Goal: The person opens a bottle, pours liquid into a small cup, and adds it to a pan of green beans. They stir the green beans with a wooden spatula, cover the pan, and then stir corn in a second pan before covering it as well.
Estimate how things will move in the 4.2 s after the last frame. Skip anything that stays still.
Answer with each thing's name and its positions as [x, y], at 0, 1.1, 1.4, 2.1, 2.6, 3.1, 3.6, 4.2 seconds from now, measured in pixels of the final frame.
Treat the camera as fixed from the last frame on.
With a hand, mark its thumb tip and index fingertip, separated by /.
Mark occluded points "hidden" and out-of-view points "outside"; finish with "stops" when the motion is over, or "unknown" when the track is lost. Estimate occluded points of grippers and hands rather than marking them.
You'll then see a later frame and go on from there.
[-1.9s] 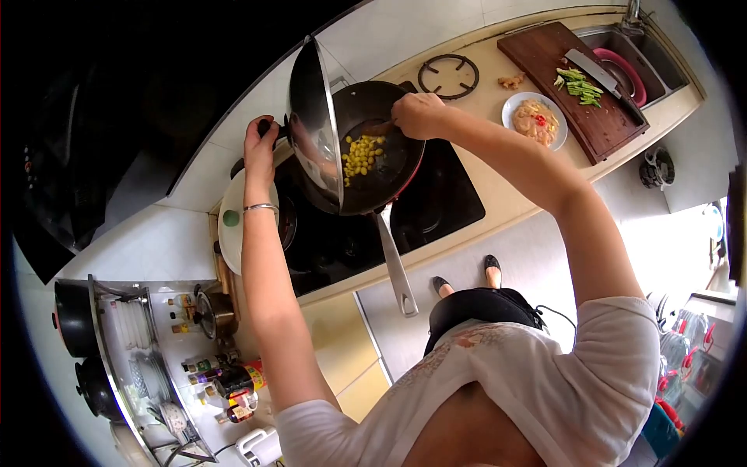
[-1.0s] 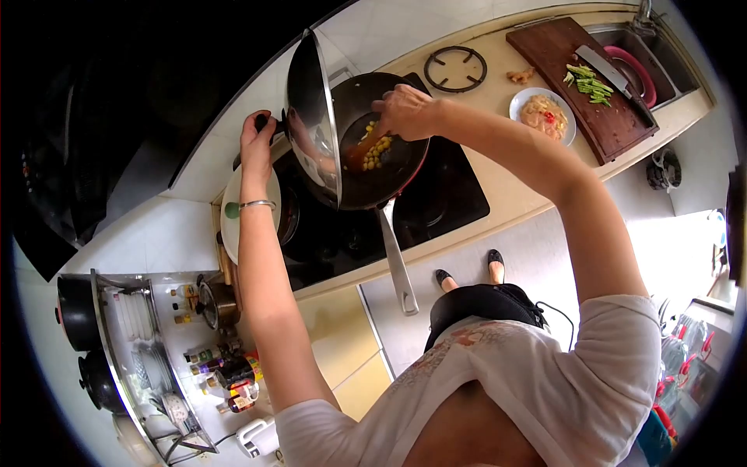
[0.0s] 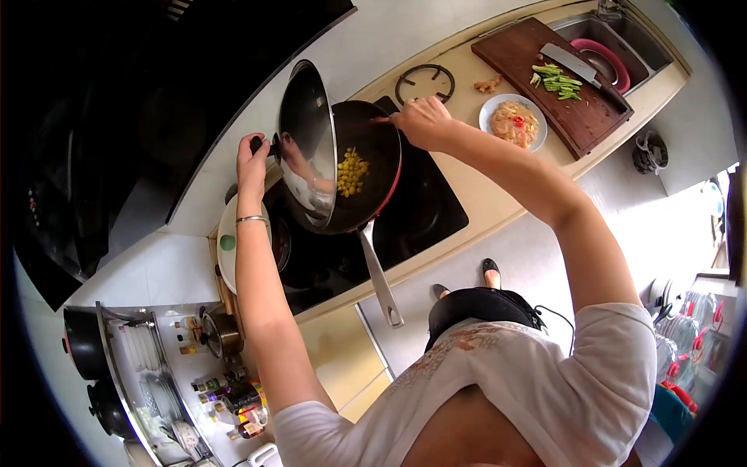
steel wok lid with black knob: [307, 144] [346, 163] [348, 164] [339, 171] stops
wooden spatula: [385, 119] [572, 91] [570, 90] [573, 99] stops
left hand: [266, 141]/[263, 135] [311, 145]/[305, 134] [316, 145]/[309, 135] [307, 144]/[287, 131] [335, 262]/[316, 266] [347, 260]/[333, 255] [346, 266]/[334, 253] [335, 348]/[336, 346]
right hand: [405, 123]/[403, 124] [585, 121]/[587, 112] [588, 122]/[589, 113] [589, 132]/[596, 122] [605, 161]/[609, 157] [568, 251]/[574, 246] [519, 303]/[526, 298] [482, 290]/[488, 288]

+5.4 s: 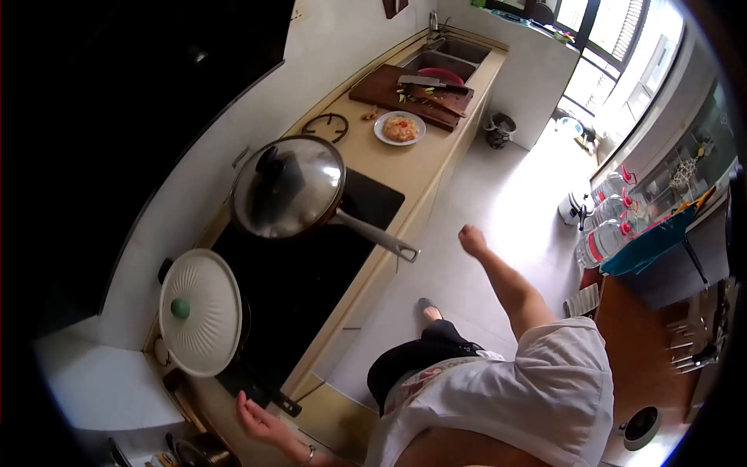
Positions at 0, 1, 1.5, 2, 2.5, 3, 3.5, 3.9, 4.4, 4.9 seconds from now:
wooden spatula: [437, 103] [430, 98] [434, 90] [435, 77] [382, 114] [303, 179] [208, 247] [207, 278] [205, 325] [202, 318]
white lid with green knob: [200, 312] [200, 312] [200, 312] [200, 312] [203, 310] [200, 309] [152, 308] [141, 331] stops
left hand: [247, 404]/[241, 394] [297, 262]/[282, 269] [281, 321]/[268, 318] [189, 328]/[180, 324] [186, 305]/[176, 289] [186, 309]/[173, 301] [137, 319]/[136, 315] [128, 344]/[130, 339] stops
right hand: [459, 232]/[461, 234] [451, 113]/[450, 103] [453, 106]/[453, 99] [461, 101]/[457, 99] [433, 153]/[426, 145] [347, 180]/[339, 171] [216, 232]/[213, 229] [215, 272]/[213, 267] [232, 313]/[217, 314] [223, 323]/[219, 319]

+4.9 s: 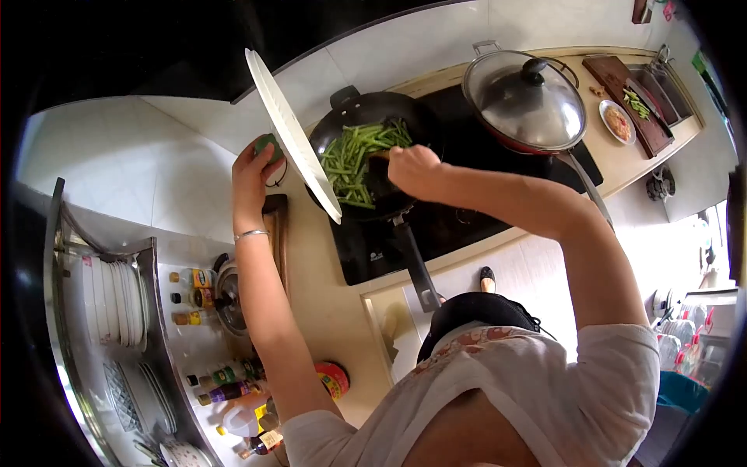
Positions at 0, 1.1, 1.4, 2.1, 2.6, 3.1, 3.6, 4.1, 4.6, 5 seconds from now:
wooden spatula: [383, 161] [407, 102] [359, 137] [389, 205] [428, 114] [388, 126] [373, 112] [387, 170] [394, 193] [418, 156]
right hand: [414, 180]/[411, 173] [433, 98]/[422, 96] [386, 127]/[369, 125] [432, 221]/[412, 204] [457, 118]/[463, 115] [417, 123]/[405, 122] [402, 100]/[389, 100] [430, 155]/[407, 164] [433, 196]/[420, 190] [447, 140]/[434, 142]

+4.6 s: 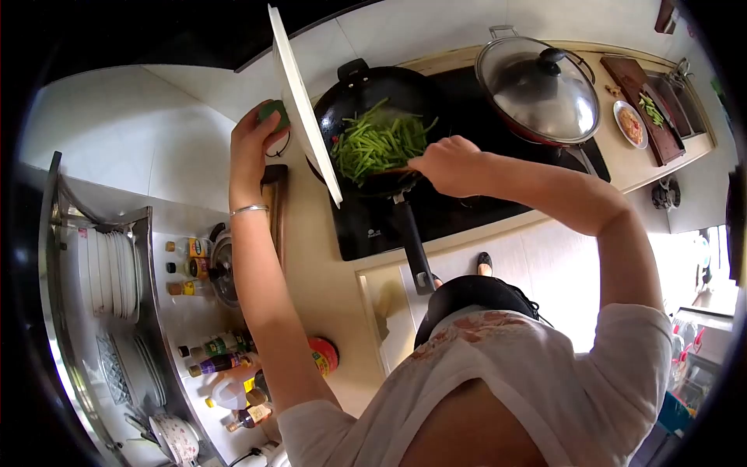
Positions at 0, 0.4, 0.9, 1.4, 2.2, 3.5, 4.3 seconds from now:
wooden spatula: [397, 170] [423, 134] [407, 141] [441, 123] [382, 113] [405, 99] [437, 98]
white lid with green knob: [305, 106] [307, 104] [311, 101] [312, 96] [303, 103] [321, 96] [360, 104]
right hand: [437, 176]/[424, 169] [456, 120]/[442, 121] [446, 125]/[434, 127] [468, 93]/[459, 99] [414, 120]/[414, 121] [445, 108]/[425, 100] [464, 116]/[458, 104]

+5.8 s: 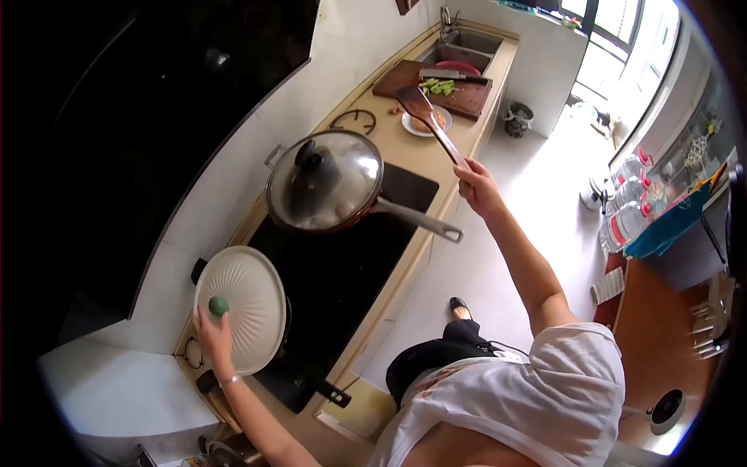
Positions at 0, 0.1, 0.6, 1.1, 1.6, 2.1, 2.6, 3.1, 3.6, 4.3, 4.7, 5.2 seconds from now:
wooden spatula: [437, 128] [448, 121] [448, 112] [440, 117] [436, 119] [441, 121] stops
left hand: [223, 316]/[198, 304] [222, 332]/[199, 324] [305, 426]/[296, 433] [367, 442]/[367, 445] [393, 425]/[395, 427] [395, 433]/[388, 431] [377, 425]/[377, 419] [415, 349]/[416, 346] [453, 318]/[451, 320] [438, 359]/[439, 359] [425, 375]/[428, 373] [422, 355]/[422, 355]
right hand: [458, 168]/[454, 161] [465, 160]/[462, 153] [466, 131]/[464, 131] [465, 130]/[463, 125] [463, 132]/[461, 117] [493, 156]/[492, 157] [490, 262]/[493, 264] [549, 265]/[553, 270] [546, 228]/[548, 230] [521, 249]/[522, 249] [521, 229]/[523, 228] [475, 91]/[477, 93]

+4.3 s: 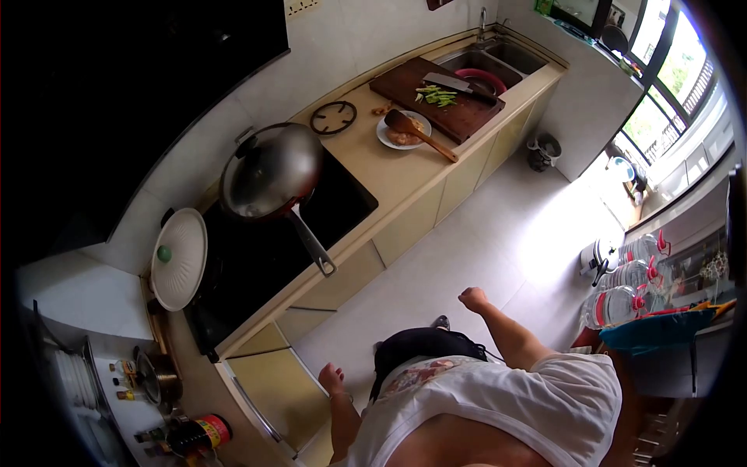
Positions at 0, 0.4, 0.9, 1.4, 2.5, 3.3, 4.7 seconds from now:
ginger root: [382, 110] [382, 110] [382, 110] [382, 110] [374, 107] [352, 96] [352, 96]
small ginger piece: hidden hidden hidden [420, 85] [366, 101] stops
left hand: [328, 364]/[331, 364] [317, 371]/[321, 371] [323, 354]/[324, 354] [378, 355]/[377, 359] [402, 326]/[400, 331] [405, 332]/[406, 337] [341, 365]/[344, 365]
right hand: [457, 298]/[461, 297] [463, 277]/[467, 276] [460, 111]/[465, 113] [421, 84]/[420, 84] [384, 107]/[383, 105] [375, 84]/[377, 86] [425, 233]/[431, 232]

